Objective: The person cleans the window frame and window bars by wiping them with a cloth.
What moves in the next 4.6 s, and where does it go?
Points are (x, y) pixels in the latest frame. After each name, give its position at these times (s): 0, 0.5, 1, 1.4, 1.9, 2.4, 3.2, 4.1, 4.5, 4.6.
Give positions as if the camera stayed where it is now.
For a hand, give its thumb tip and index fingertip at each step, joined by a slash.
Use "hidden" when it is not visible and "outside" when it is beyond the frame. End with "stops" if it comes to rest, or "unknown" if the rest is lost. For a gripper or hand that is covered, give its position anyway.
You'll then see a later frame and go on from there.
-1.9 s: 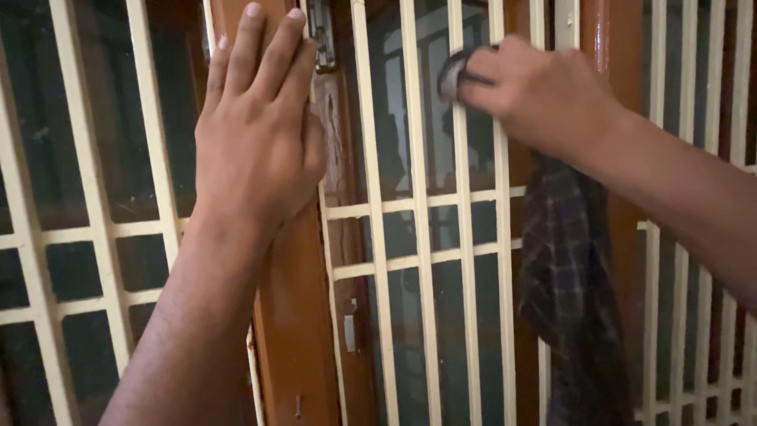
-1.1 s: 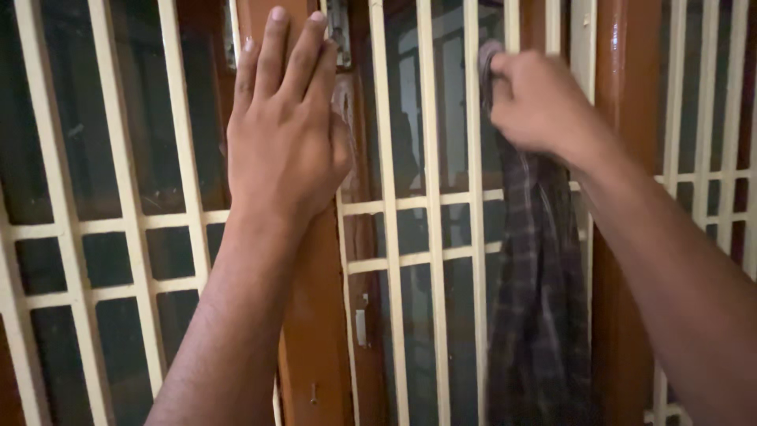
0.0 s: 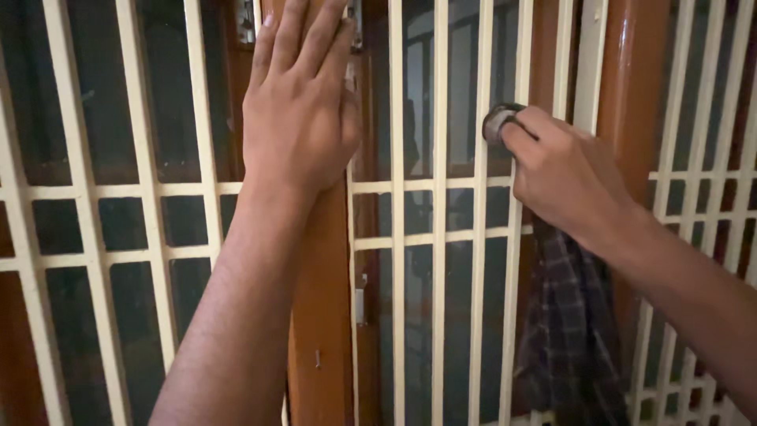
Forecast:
dark plaid cloth: (568, 296) (535, 322) (527, 313) (507, 320) (493, 305) (461, 277) (449, 169) (501, 282) (516, 314) (513, 315)
right hand: (528, 147)/(507, 131) (477, 192)/(473, 186) (469, 188)/(470, 183) (460, 182)/(470, 216) (477, 188)/(469, 207) (449, 138)/(440, 153) outside (461, 172)/(466, 202) (474, 201)/(475, 210) (456, 206)/(458, 204)

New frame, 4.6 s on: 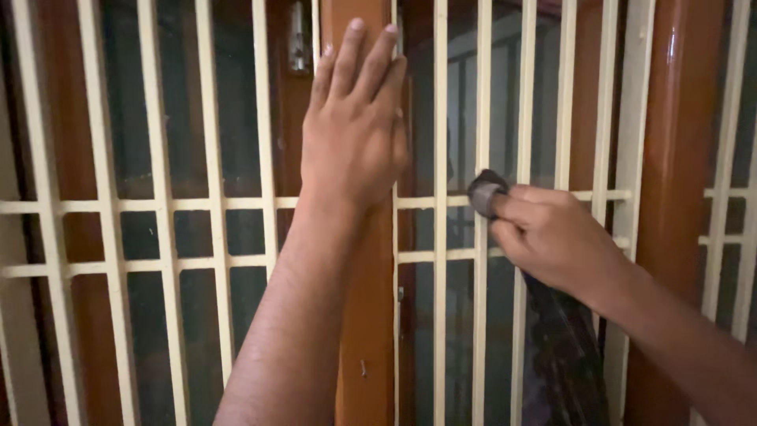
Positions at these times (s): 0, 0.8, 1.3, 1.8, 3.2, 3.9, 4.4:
dark plaid cloth: (561, 331) (585, 272) (597, 291) (569, 224) (568, 203) (566, 244) (559, 326)
right hand: (500, 221)/(501, 218) (486, 129)/(496, 118) (504, 156)/(482, 138) (511, 53)/(507, 42) outside (490, 77)/(473, 65) (490, 190)/(465, 180)

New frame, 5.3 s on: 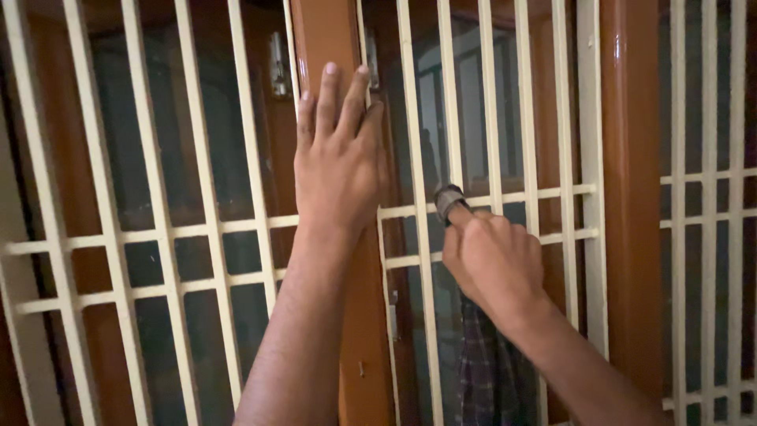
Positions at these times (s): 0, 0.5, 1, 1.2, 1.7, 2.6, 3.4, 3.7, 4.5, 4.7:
dark plaid cloth: (488, 343) (435, 325) (453, 331) (453, 318) (436, 291) (435, 279) (431, 268) (424, 262) (424, 242) (427, 257)
left hand: (373, 137)/(372, 99) (373, 138)/(377, 111) (377, 136)/(376, 113) (373, 138)/(375, 109) (370, 142)/(374, 113) (376, 135)/(372, 114) (374, 141)/(373, 131) stops
right hand: (465, 230)/(458, 220) (429, 225)/(419, 240) (418, 195)/(420, 203) (417, 176)/(418, 187) (396, 124)/(411, 137) (404, 121)/(416, 134) (396, 109)/(414, 116) (393, 102)/(409, 116) (391, 63)/(409, 68) (402, 92)/(407, 105)

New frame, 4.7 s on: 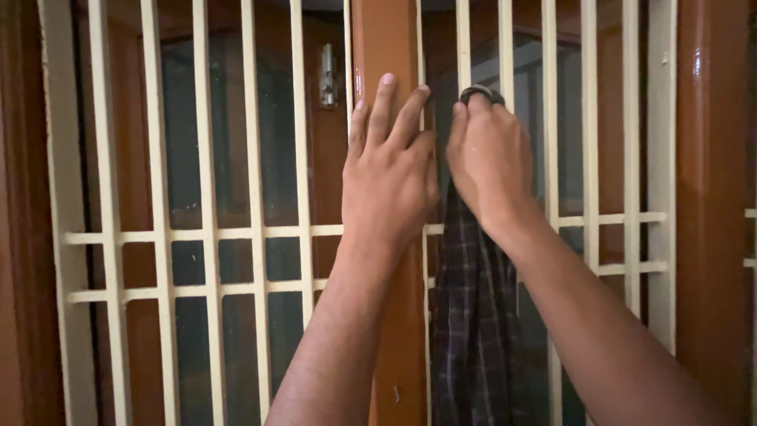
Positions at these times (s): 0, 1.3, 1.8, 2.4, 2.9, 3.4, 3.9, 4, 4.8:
dark plaid cloth: (475, 278) (524, 258) (499, 234) (574, 350) (512, 374) (465, 415) (474, 414) (474, 407) (412, 309)
left hand: (426, 146)/(426, 141) (425, 157)/(425, 147) (426, 152)/(428, 144) (417, 150)/(427, 115) (416, 154)/(426, 111) (413, 158)/(426, 116) (411, 154)/(427, 114) (412, 159)/(425, 116) (401, 145)/(423, 105)
right hand: (461, 103)/(464, 117) (462, 72)/(455, 75) (449, 31)/(452, 29) (461, 218)/(463, 212) (462, 248)/(459, 248) (445, 293)/(440, 275) (449, 281)/(437, 259) (456, 281)/(453, 267) (428, 155)/(418, 174)

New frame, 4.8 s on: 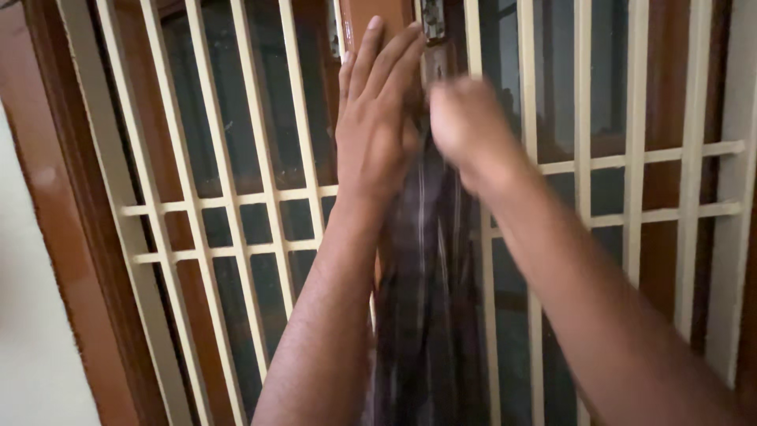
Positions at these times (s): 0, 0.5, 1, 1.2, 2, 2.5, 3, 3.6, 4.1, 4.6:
dark plaid cloth: (428, 260) (456, 305) (434, 233) (434, 214) (448, 164) (456, 183) (462, 226) (475, 242) (491, 310) (462, 342)
left hand: (399, 90)/(419, 40) (393, 93)/(409, 28) (385, 93)/(409, 26) (377, 98)/(401, 27) (412, 89)/(404, 39) (398, 92)/(396, 29) (387, 107)/(395, 30) (393, 106)/(396, 32) (394, 105)/(403, 35) (399, 98)/(401, 35)
right hand: (437, 97)/(429, 120) (436, 174)/(430, 195) (430, 64)/(424, 94) (421, 14)/(415, 40) outside outside/(415, 8) (432, 67)/(431, 99) (436, 79)/(432, 112) (452, 187)/(453, 205) (436, 225)/(436, 216)

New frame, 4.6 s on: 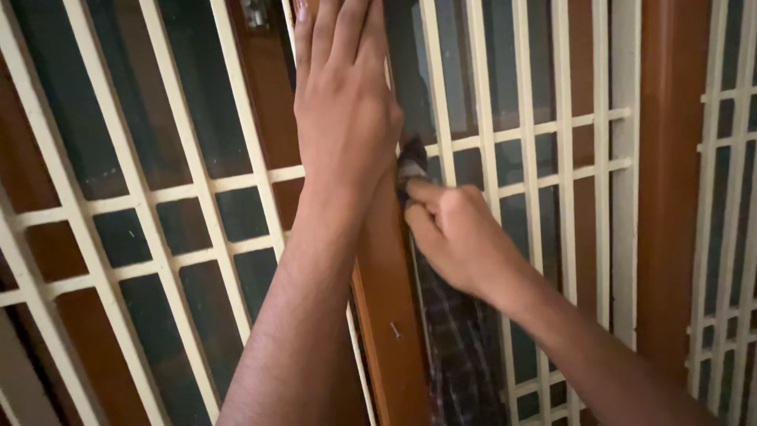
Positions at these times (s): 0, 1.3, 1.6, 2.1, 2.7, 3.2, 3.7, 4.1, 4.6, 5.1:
dark plaid cloth: (455, 319) (452, 356) (458, 371) (478, 379) (516, 365) (517, 363) (530, 380) (523, 371) (509, 358) (498, 329)
left hand: (365, 65)/outside (367, 76)/(382, 11) (360, 85)/(372, 9) (361, 80)/(381, 26) (412, 149)/(395, 82) (414, 173)/(406, 111) (405, 171)/(408, 130) (406, 173)/(405, 146) (399, 175)/(403, 148) (404, 170)/(403, 146)
right hand: (412, 204)/(405, 196) (417, 238)/(416, 227) (432, 253)/(435, 232) (449, 271)/(445, 260) (480, 237)/(468, 222) (484, 235)/(480, 217) (497, 251)/(487, 239) (488, 251)/(480, 236) (475, 236)/(464, 220) (475, 194)/(479, 214)

